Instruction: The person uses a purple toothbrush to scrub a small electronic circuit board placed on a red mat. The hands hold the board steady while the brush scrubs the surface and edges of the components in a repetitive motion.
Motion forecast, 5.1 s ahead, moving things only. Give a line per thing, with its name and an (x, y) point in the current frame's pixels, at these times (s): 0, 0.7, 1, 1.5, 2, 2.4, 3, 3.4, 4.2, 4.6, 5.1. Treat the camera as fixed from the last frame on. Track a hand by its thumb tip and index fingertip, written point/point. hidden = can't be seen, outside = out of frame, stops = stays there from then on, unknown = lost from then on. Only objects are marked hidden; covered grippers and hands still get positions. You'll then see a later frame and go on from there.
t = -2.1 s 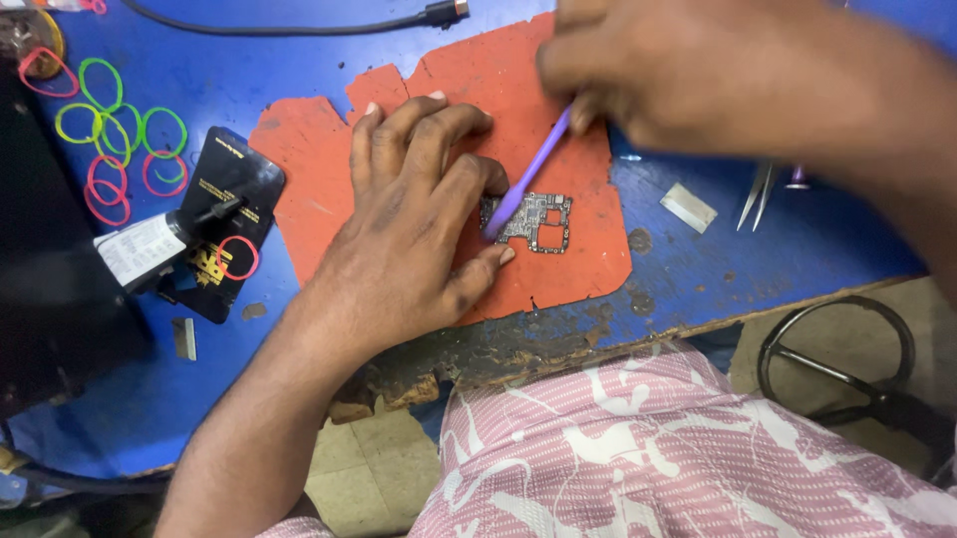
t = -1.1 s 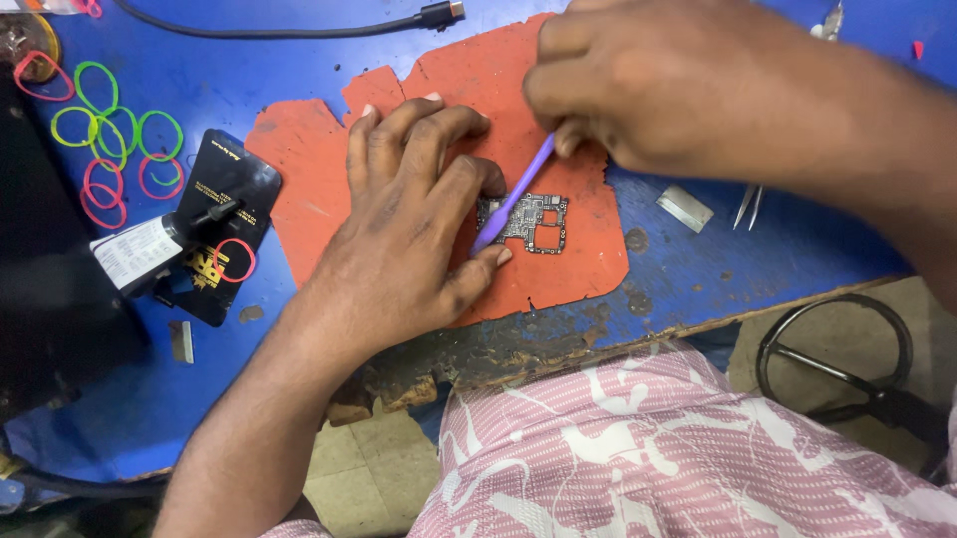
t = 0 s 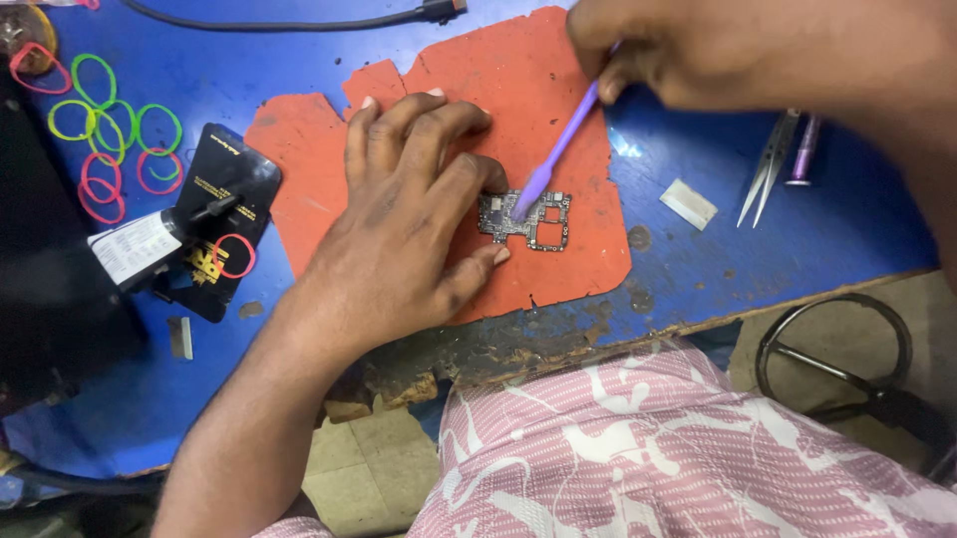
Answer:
purple toothbrush: (567, 139) (551, 177) (555, 180) (557, 143) (534, 172) (552, 129) (544, 129) (534, 166) (565, 148) (558, 163) (574, 118)
left hand: (491, 255)/(492, 187) (481, 249)/(494, 185) (485, 248)/(493, 186) (488, 252)/(496, 183) (492, 247)/(496, 177) (489, 251)/(493, 165) (490, 247)/(496, 146) (490, 249)/(500, 151) (485, 255)/(493, 181) stops
right hand: (614, 73)/(602, 79) (622, 116)/(603, 111) (629, 106)/(608, 108) (605, 84)/(602, 87) (630, 125)/(601, 111) (633, 102)/(594, 97) (623, 77)/(561, 81) (644, 118)/(595, 111) (641, 99)/(608, 101) (648, 100)/(623, 107) (662, 53)/(596, 68)

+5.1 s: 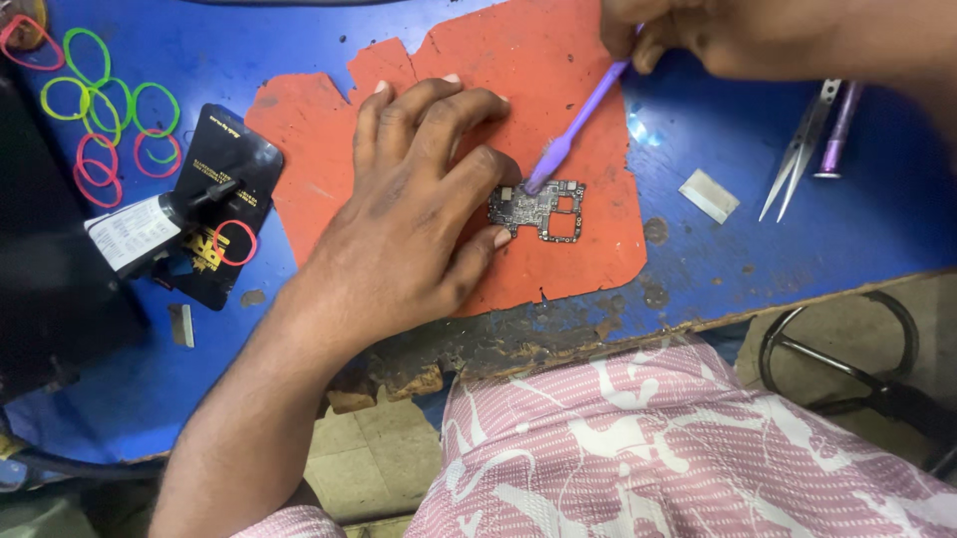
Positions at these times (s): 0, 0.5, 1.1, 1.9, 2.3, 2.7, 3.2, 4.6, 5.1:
purple toothbrush: (586, 114) (567, 185) (568, 183) (579, 137) (564, 142) (548, 167) (552, 144) (535, 161) (547, 161)
left hand: (489, 240)/(506, 179) (492, 240)/(507, 182) (496, 237)/(510, 178) (491, 236)/(508, 174) (483, 228)/(511, 178) (510, 248)/(509, 174) (507, 244)/(507, 160) (511, 244)/(512, 142) (509, 241)/(510, 158)
right hand: (679, 48)/(611, 62) (675, 109)/(625, 122) (668, 107)/(612, 112) (647, 55)/(600, 74) (645, 74)/(594, 79) (647, 108)/(605, 104) (639, 96)/(601, 99) (643, 118)/(594, 111) (658, 102)/(622, 109)

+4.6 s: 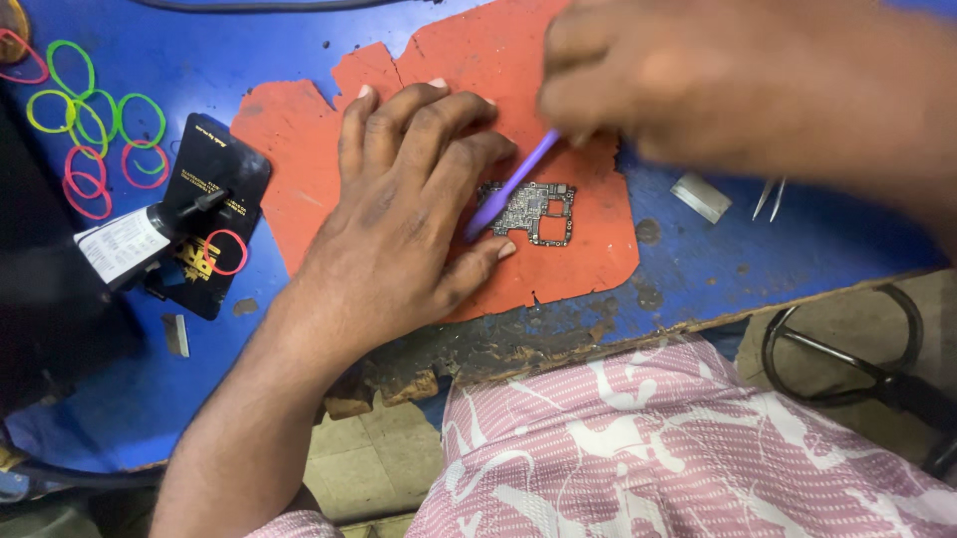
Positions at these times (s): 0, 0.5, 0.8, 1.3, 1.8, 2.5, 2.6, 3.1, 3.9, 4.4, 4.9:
purple toothbrush: (526, 167) (539, 166) (555, 159) (552, 165) (561, 162) (564, 195) (579, 153) (561, 203) (565, 170) (596, 113) (551, 170)
small circuit board: (528, 211) (529, 211) (528, 215) (533, 213) (530, 211) (530, 214) (530, 214) (529, 216) (535, 220) (535, 196) (536, 187)
left hand: (504, 250)/(503, 149) (503, 247)/(501, 165) (501, 247)/(497, 175) (500, 251)/(498, 177) (499, 250)/(497, 179) (495, 246)/(499, 184) (494, 245)/(500, 182) (497, 246)/(503, 184) (499, 257)/(501, 189) (524, 239)/(487, 178) (527, 236)/(479, 176)
right hand: (632, 123)/(584, 116) (647, 106)/(612, 114) (660, 103)/(616, 113) (655, 119)/(613, 118) (676, 113)/(629, 114) (683, 137)/(638, 135) (680, 102)/(623, 109) (659, 151)/(610, 140) (670, 120)/(623, 115) (663, 55)/(649, 62) (693, 119)/(643, 124)

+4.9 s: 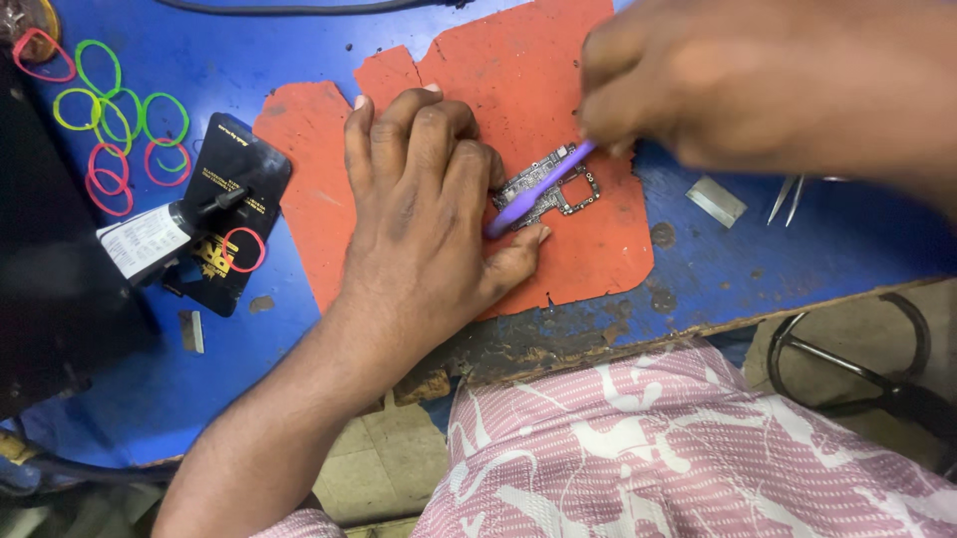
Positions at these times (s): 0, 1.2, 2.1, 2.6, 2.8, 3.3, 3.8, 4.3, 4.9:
purple toothbrush: (559, 172) (565, 155) (539, 153) (574, 130) (557, 153) (580, 156) (566, 174) (577, 165) (563, 179)
left hand: (535, 237)/(489, 177) (535, 239)/(487, 182) (480, 207)/(457, 141) (442, 133)/(454, 130) (455, 156)/(465, 146) (465, 179)/(477, 165) stops
right hand: (701, 123)/(651, 127) (689, 108)/(631, 115) (669, 105)/(596, 125) (682, 81)/(641, 93) (699, 118)/(630, 123) (697, 118)/(628, 128) (682, 133)/(629, 142) (678, 129)/(631, 137) (692, 132)/(635, 143)

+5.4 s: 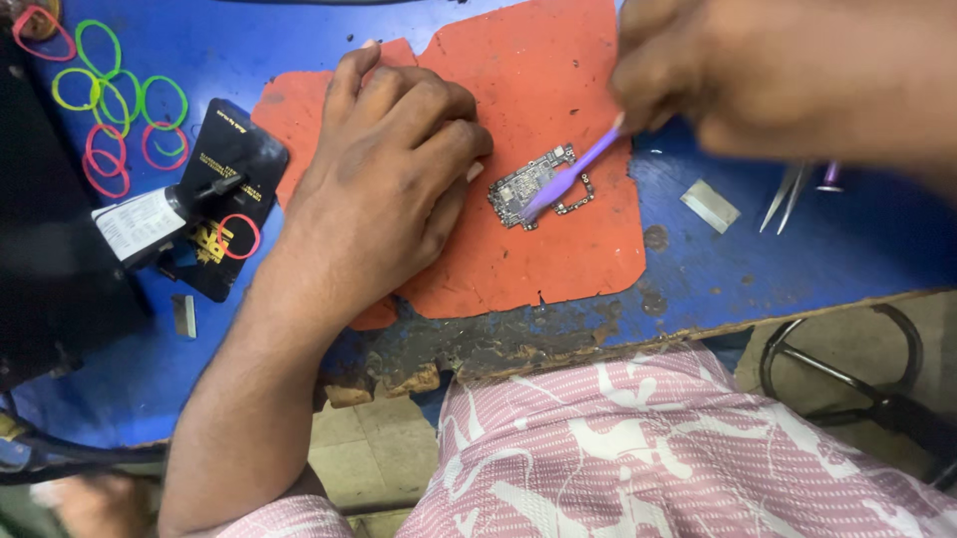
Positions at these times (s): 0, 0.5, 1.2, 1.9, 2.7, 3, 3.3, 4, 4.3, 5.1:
purple toothbrush: (586, 160) (581, 172) (575, 149) (592, 134) (555, 150) (569, 139) (586, 128) (595, 126) (577, 135) (594, 115)
left hand: (472, 168)/(479, 152) (470, 172)/(475, 154) (466, 170)/(478, 150) (466, 172)/(479, 149) (522, 243)/(496, 126) (520, 244)/(498, 128) (523, 242)/(502, 127) (518, 246)/(500, 133) (519, 243)/(501, 129) (520, 239)/(502, 124)
right hand: (713, 116)/(633, 120) (690, 121)/(631, 132) (684, 113)/(615, 120) (710, 104)/(619, 108) (697, 120)/(619, 128) (694, 101)/(616, 110) (693, 89)/(606, 96) (700, 92)/(627, 95) (698, 105)/(623, 108) (682, 66)/(648, 75)

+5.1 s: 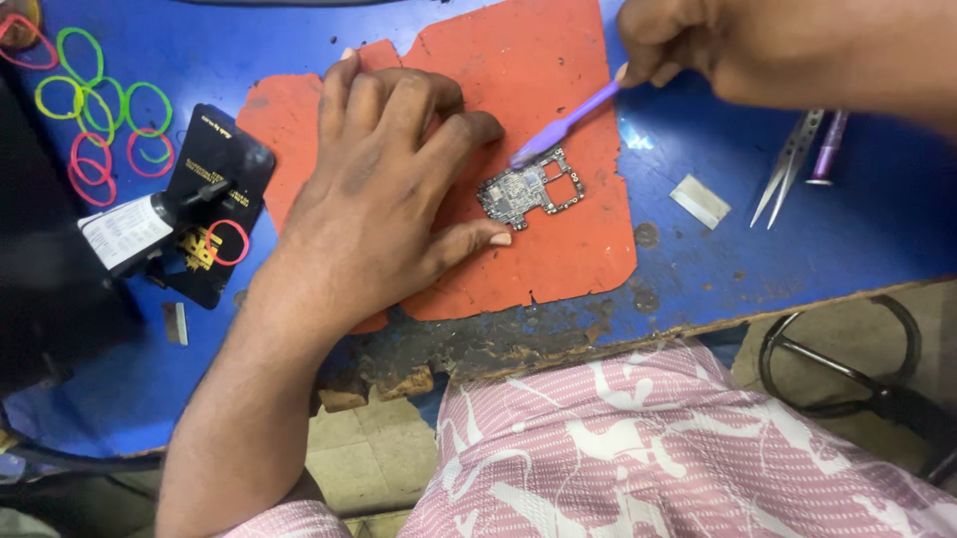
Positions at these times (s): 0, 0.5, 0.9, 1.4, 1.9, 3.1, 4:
purple toothbrush: (580, 115) (538, 143) (527, 157) (576, 122) (551, 145) (561, 157) (543, 180)
left hand: (510, 242)/(487, 128) (513, 243)/(486, 131) (508, 245)/(488, 131) (507, 246)/(487, 130) (507, 246)/(486, 133) (511, 249)/(486, 134) (500, 213)/(482, 127)
right hand: (666, 64)/(632, 74) (694, 109)/(601, 114) (677, 116)/(609, 135) (706, 89)/(624, 101) (703, 112)/(627, 123) (674, 109)/(613, 122) (696, 132)/(618, 141)

